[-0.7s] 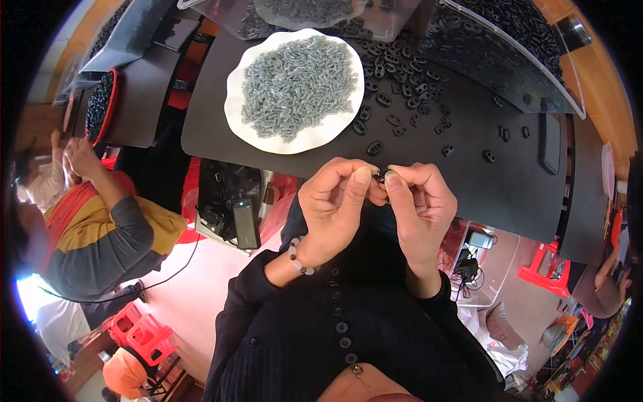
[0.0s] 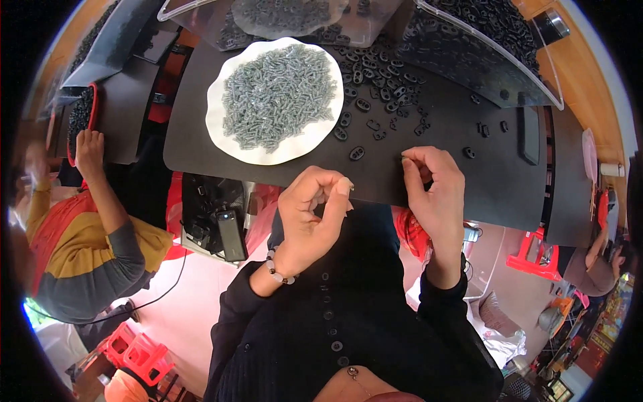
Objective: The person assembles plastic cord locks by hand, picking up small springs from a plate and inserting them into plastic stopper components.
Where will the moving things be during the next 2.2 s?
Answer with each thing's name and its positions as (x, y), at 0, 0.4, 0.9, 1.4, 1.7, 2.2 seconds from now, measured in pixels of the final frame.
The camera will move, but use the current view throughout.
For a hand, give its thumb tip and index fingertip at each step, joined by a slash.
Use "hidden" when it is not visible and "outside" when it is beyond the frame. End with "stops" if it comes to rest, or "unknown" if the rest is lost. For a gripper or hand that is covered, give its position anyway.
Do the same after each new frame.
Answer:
small bunch of metal springs: hidden hidden hidden (310, 111) (299, 103) hidden
left hand: (344, 185)/(345, 187) (336, 181)/(335, 183) (269, 137)/(266, 137) (266, 117)/(263, 107) (282, 122)/(277, 107) (329, 162)/(332, 150)
right hand: (412, 164)/(411, 157) (414, 150)/(414, 144) (366, 135)/(366, 127) (320, 111)/(324, 103) (309, 102)/(308, 89) (343, 145)/(335, 119)

